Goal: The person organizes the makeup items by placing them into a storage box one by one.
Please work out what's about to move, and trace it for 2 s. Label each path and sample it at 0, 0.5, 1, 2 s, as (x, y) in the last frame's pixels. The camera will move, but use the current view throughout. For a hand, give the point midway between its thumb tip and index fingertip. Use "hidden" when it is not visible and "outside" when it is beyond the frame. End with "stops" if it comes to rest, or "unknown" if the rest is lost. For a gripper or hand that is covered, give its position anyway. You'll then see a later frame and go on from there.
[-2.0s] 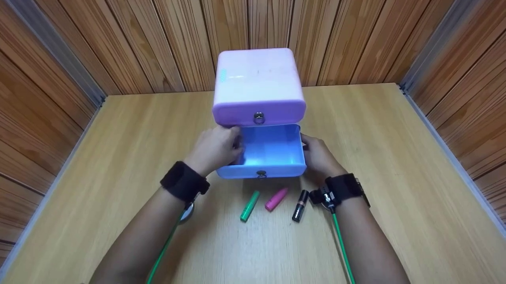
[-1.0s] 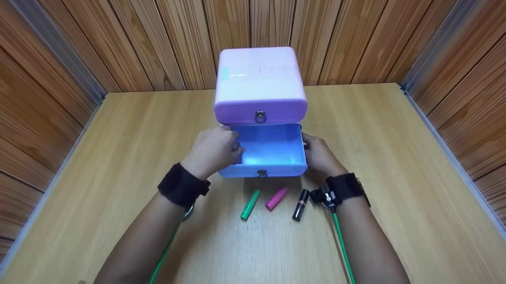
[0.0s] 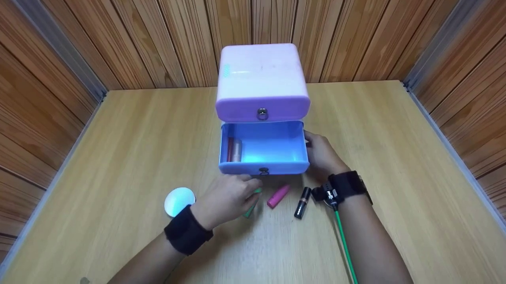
green lip balm tube: (252, 204) (252, 204) (255, 201) (263, 204)
left hand: (264, 192) (260, 193) (261, 197) (269, 203)

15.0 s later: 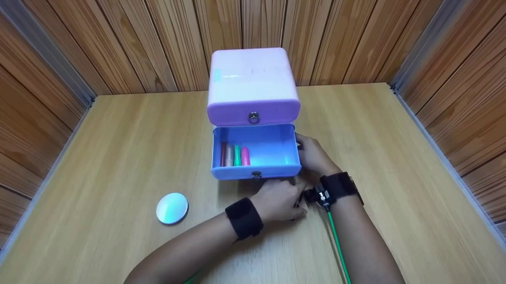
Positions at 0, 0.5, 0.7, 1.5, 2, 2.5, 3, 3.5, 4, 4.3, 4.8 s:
black lipstick with copper band: (299, 202) (299, 199) (297, 199) (294, 193) (275, 149) (259, 133) (256, 141) (254, 147) (253, 152) stops
left hand: (307, 202) (301, 203) (297, 203) (302, 193) (286, 150) (269, 133) (264, 140) (263, 148) (256, 154) (255, 156) (253, 141)

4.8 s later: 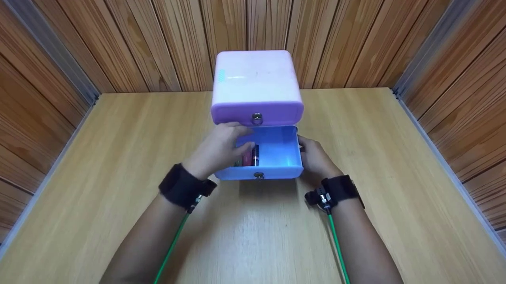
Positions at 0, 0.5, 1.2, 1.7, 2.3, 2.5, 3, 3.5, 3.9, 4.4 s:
black lipstick with clear cap: hidden hidden hidden hidden hidden (349, 194) (349, 194) (353, 195) (352, 186) (331, 160)
left hand: (256, 142) (210, 115) (232, 137) (230, 140) stops
right hand: (292, 145) (293, 145) (294, 147) (294, 149) (313, 137) (329, 146) (356, 180) (355, 187) (357, 180) (337, 155)

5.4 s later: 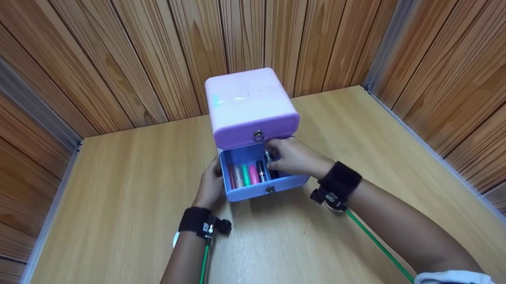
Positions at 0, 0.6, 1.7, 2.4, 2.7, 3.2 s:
black lipstick with clear cap: hidden hidden (357, 188) (355, 187) (360, 181) (331, 156)

